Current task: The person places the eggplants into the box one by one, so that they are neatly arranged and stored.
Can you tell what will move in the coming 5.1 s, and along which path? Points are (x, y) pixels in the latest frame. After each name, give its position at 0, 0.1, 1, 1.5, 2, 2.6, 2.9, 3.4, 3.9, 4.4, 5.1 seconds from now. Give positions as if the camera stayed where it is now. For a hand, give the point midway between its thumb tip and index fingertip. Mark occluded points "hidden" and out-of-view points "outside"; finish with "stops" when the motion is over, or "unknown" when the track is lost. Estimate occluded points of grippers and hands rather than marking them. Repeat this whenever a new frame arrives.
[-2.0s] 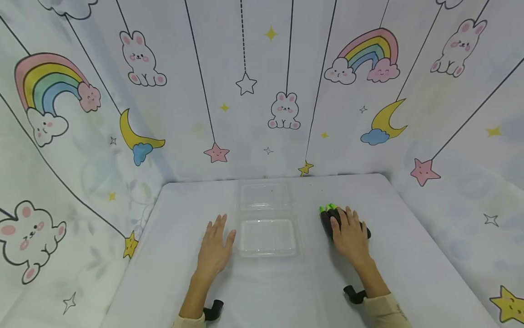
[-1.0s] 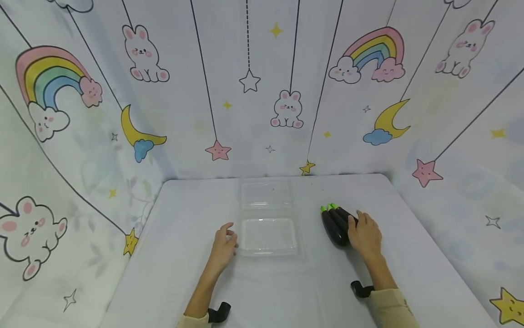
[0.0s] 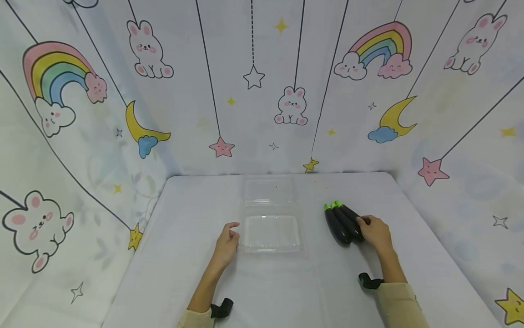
dark eggplant with green stem: (353, 216) (353, 215) (353, 209) (352, 204) (347, 202) (335, 201) (329, 201) (319, 201) (309, 202) (300, 204) (287, 209)
right hand: (363, 219) (364, 219) (364, 212) (363, 208) (358, 205) (347, 205) (340, 203) (330, 203) (319, 204) (310, 205) (297, 210)

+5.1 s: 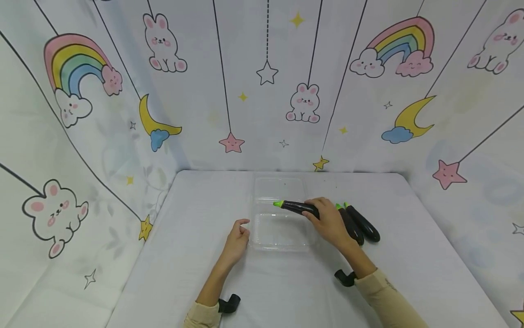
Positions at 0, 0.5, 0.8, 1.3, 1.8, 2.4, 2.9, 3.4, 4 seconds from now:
dark eggplant with green stem: (296, 208) (289, 210) (286, 211) (283, 212) (282, 213) (281, 215) stops
right hand: (306, 209) (298, 211) (294, 211) (291, 213) (290, 213) (289, 216) (289, 215) (288, 217) (293, 215)

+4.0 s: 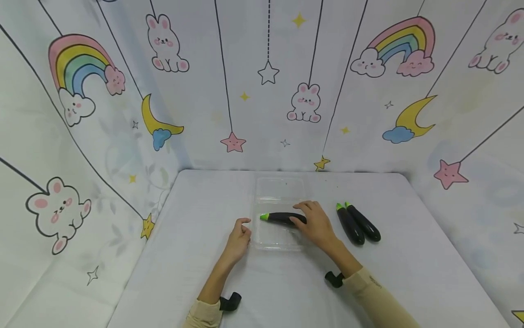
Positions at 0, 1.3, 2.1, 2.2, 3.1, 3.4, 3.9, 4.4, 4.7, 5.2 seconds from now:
dark eggplant with green stem: (363, 222) (363, 222) (363, 222) (363, 222) (361, 219) (361, 217) (361, 214) (361, 208) (359, 205) (354, 202)
right hand: (294, 214) (340, 207) (367, 215) (368, 215) (367, 219) (368, 218) (369, 214) (370, 209) (368, 206) (363, 204)

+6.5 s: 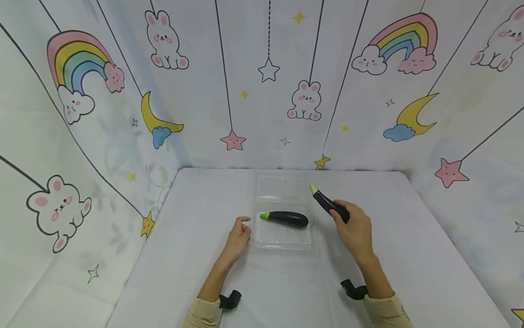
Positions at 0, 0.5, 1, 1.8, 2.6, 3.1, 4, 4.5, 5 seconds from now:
dark eggplant with green stem: (329, 205) (317, 208) (306, 211) (294, 218) (285, 226) stops
right hand: (337, 207) (324, 211) (313, 215) (300, 222) (292, 229) (291, 229) (292, 228) (299, 221) (310, 216)

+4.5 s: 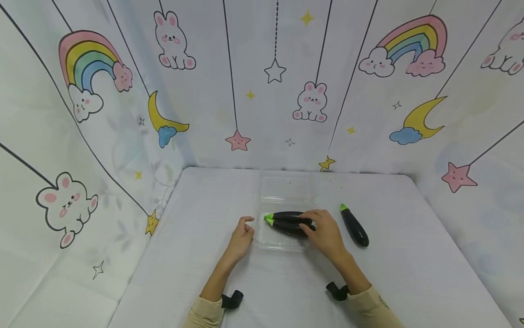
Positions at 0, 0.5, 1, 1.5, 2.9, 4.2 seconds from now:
dark eggplant with green stem: (355, 226) (355, 226) (355, 226) (355, 226) (353, 223) (347, 212)
right hand: (303, 223) (314, 218) (327, 216) (343, 215) (355, 220) (353, 212)

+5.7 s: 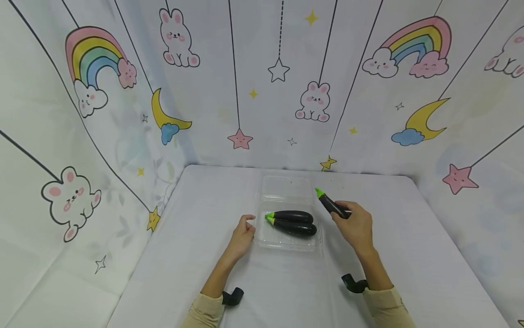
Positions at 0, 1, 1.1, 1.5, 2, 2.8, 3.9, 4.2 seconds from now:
dark eggplant with green stem: (332, 206) (316, 210) (314, 211) (308, 215) (296, 222) (288, 233) (287, 238) (289, 238)
right hand: (337, 209) (321, 214) (319, 214) (313, 218) (300, 226) (293, 236) (294, 239) (300, 227)

